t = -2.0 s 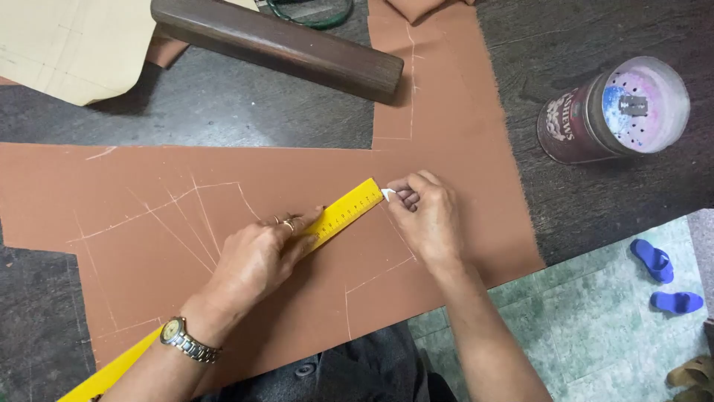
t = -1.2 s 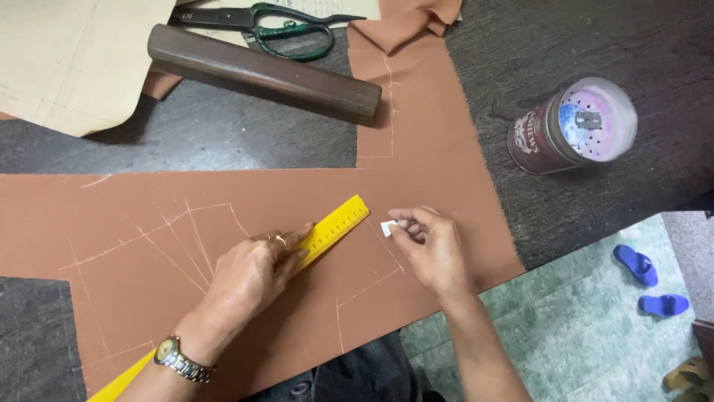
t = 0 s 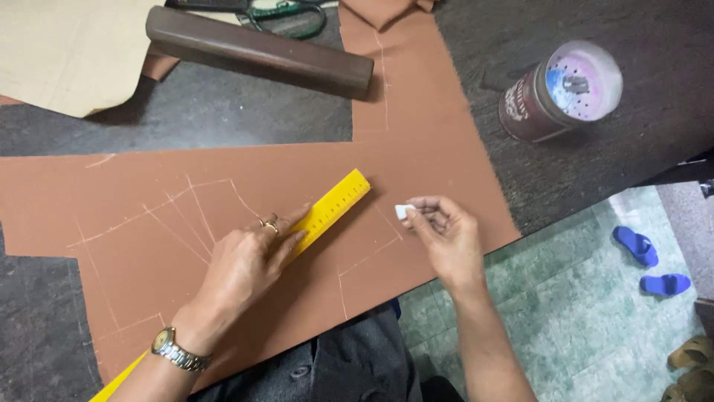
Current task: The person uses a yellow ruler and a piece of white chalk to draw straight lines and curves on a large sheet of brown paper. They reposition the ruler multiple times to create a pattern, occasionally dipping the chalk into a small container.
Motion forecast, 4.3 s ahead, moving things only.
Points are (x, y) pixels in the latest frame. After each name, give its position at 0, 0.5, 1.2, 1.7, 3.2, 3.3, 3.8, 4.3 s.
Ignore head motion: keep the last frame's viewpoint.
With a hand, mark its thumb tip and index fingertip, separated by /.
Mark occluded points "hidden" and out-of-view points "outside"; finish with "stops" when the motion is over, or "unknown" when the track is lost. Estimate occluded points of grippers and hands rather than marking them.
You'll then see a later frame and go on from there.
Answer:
yellow ruler: (308, 229) (340, 264) (344, 264) (343, 266) (344, 172) (360, 178) (420, 230) (416, 241)
white tailor's chalk: (403, 211) (419, 224) (420, 225) (412, 227) (425, 264) (416, 270) (445, 278) (440, 278)
left hand: (300, 241)/(307, 219) (334, 276)/(345, 248) (338, 275)/(349, 249) (332, 275)/(345, 245) (280, 76)/(241, 45) (328, 140)/(317, 141) (379, 209)/(407, 184) (374, 216)/(398, 191)
right hand: (409, 215)/(411, 203) (423, 225)/(427, 216) (425, 227)/(427, 219) (416, 229)/(417, 226) (430, 271)/(427, 267) (422, 275)/(423, 269) (453, 286)/(452, 279) (445, 285)/(446, 279)

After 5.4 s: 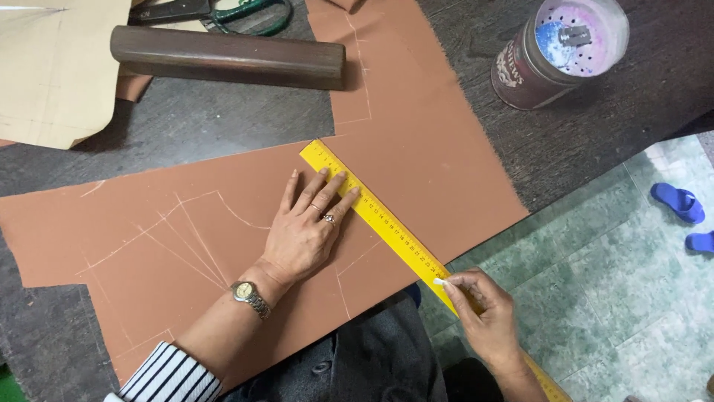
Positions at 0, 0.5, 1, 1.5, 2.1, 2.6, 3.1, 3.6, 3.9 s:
yellow ruler: (424, 266) (429, 269) (429, 271) (430, 269) (418, 270) (424, 269) (431, 279) (406, 283) (307, 275)
white tailor's chalk: (440, 281) (440, 282) (441, 283) (445, 274) (349, 170) (361, 180) (453, 282) (422, 311) (414, 256)
left hand: (340, 216)/(357, 188) (344, 217)/(359, 189) (345, 215)/(359, 190) (344, 217)/(358, 191) (370, 248)/(376, 223) (374, 245)/(376, 223) (372, 242)/(384, 215) (346, 264)/(367, 221) (275, 281)/(280, 255)
right hand: (449, 290)/(448, 285) (448, 290)/(448, 283) (448, 292)/(447, 284) (454, 281)/(453, 273) (356, 172)/(349, 163) (367, 182)/(365, 181) (459, 285)/(459, 282) (435, 312)/(430, 310) (417, 263)/(414, 257)

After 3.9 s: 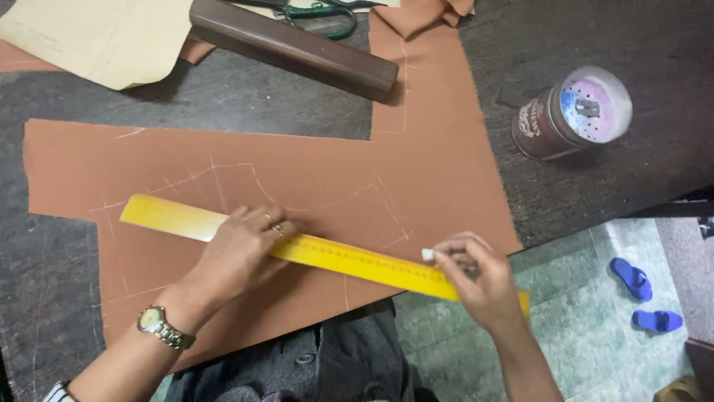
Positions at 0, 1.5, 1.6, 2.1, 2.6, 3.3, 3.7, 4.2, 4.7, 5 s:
yellow ruler: (324, 255) hidden (294, 50) (335, 94) (331, 92) (348, 99) (311, 137) (310, 140) (316, 121) (326, 80)
white tailor's chalk: (428, 255) (497, 226) (489, 237) (452, 239) (436, 238) (454, 208) (427, 204) (426, 207) (435, 205) (447, 196)
long dark brown weight block: (295, 50) (295, 50) (295, 50) (295, 50) (295, 50) (295, 50) (298, 43) (295, 53) outside outside
right hand: (430, 261)/(428, 256) (506, 231)/(512, 229) (495, 242)/(504, 237) (457, 242)/(457, 238) (441, 240)/(443, 240) (460, 213)/(460, 215) (436, 208)/(434, 210) (434, 211)/(432, 213) (442, 208)/(441, 210) (457, 202)/(456, 200)

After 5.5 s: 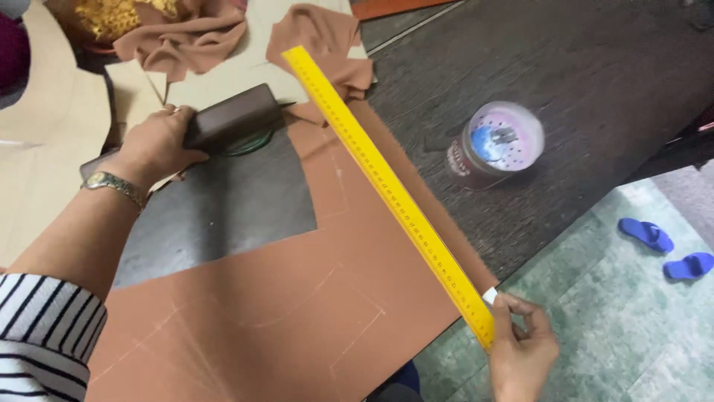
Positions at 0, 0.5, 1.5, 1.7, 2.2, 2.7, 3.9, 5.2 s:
yellow ruler: (393, 193) (454, 143) (418, 143) (350, 172) (264, 214) (268, 209) (280, 210) (217, 242)
white tailor's chalk: (490, 296) (524, 263) (513, 236) (457, 253) (438, 299) (403, 315) (389, 315) (352, 360)
long dark brown weight block: (199, 131) (327, 73) (481, 87) hidden hidden hidden hidden hidden
left hand: (207, 161)/(193, 124) (324, 100)/(320, 67) (431, 193)/(427, 173) (431, 274)/(433, 246) (366, 299)/(356, 272) (365, 288)/(364, 272) (364, 284)/(367, 269) (315, 318)/(321, 308)
right hand: (502, 298)/(501, 303) (538, 267)/(536, 268) (526, 238)/(524, 243) (469, 256)/(470, 256) (447, 300)/(449, 295) (408, 319)/(409, 309) (393, 319)/(395, 309) (358, 364)/(356, 355)

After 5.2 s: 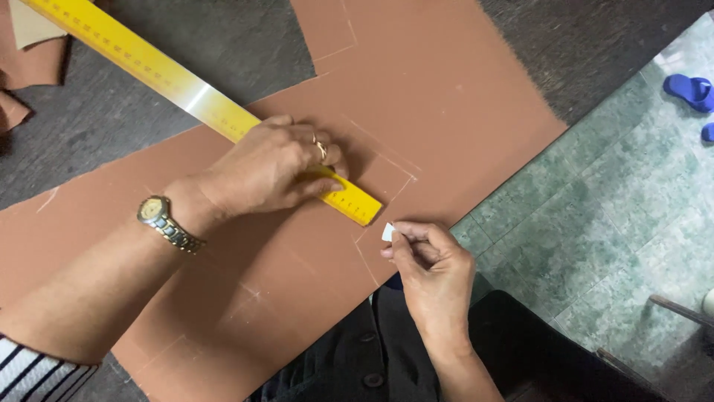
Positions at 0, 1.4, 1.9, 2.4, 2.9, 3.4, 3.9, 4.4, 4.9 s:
yellow ruler: (184, 92) (197, 109) (201, 112) (199, 111) (197, 110) (117, 241) (159, 350) (168, 343) (169, 343)
white tailor's chalk: (388, 232) (370, 241) (370, 243) (368, 242) (357, 256) (402, 240) (383, 233) (386, 239) (377, 243)
left hand: (337, 188)/(342, 177) (338, 207)/(337, 197) (339, 207)/(337, 196) (341, 204)/(334, 195) (341, 203)/(333, 193) (306, 201)/(300, 200) (307, 267)/(317, 245) (314, 267)/(323, 250) (314, 267)/(320, 254)
right hand: (396, 236)/(392, 226) (372, 244)/(378, 234) (370, 245)/(378, 236) (369, 243)/(375, 236) (362, 257)/(360, 255) (403, 246)/(404, 236) (383, 244)/(382, 223) (388, 240)/(391, 226) (381, 249)/(384, 232)

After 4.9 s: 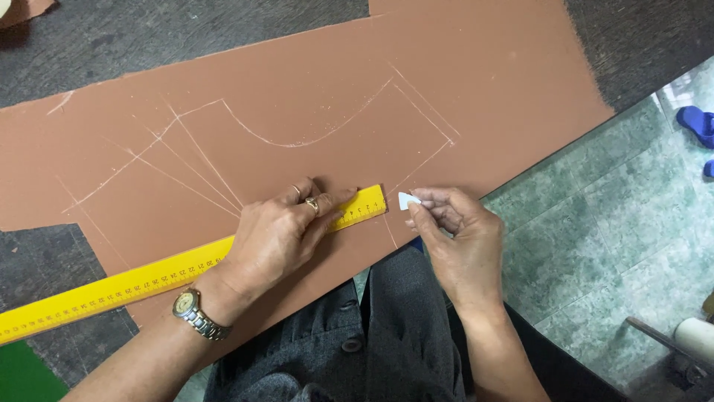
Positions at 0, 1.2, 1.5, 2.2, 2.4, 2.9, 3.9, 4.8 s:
yellow ruler: (178, 269) (173, 279) (174, 279) (176, 291) (176, 291) (175, 296) (178, 321) (184, 339)
white tailor's chalk: (407, 201) (390, 210) (407, 222) (402, 219) (399, 221) (395, 229) (404, 233) (412, 244)
left hand: (337, 217)/(344, 206) (342, 213)/(349, 203) (334, 222)/(339, 207) (343, 230)/(348, 218) (340, 228)/(351, 215) (341, 230)/(351, 217) (347, 242)/(358, 228) (348, 253)/(362, 230)
right hand: (411, 208)/(416, 190) (401, 219)/(399, 208) (416, 228)/(414, 216) (413, 226)/(412, 212) (409, 227)/(407, 214) (407, 235)/(404, 232) (414, 241)/(409, 234) (421, 244)/(424, 259)

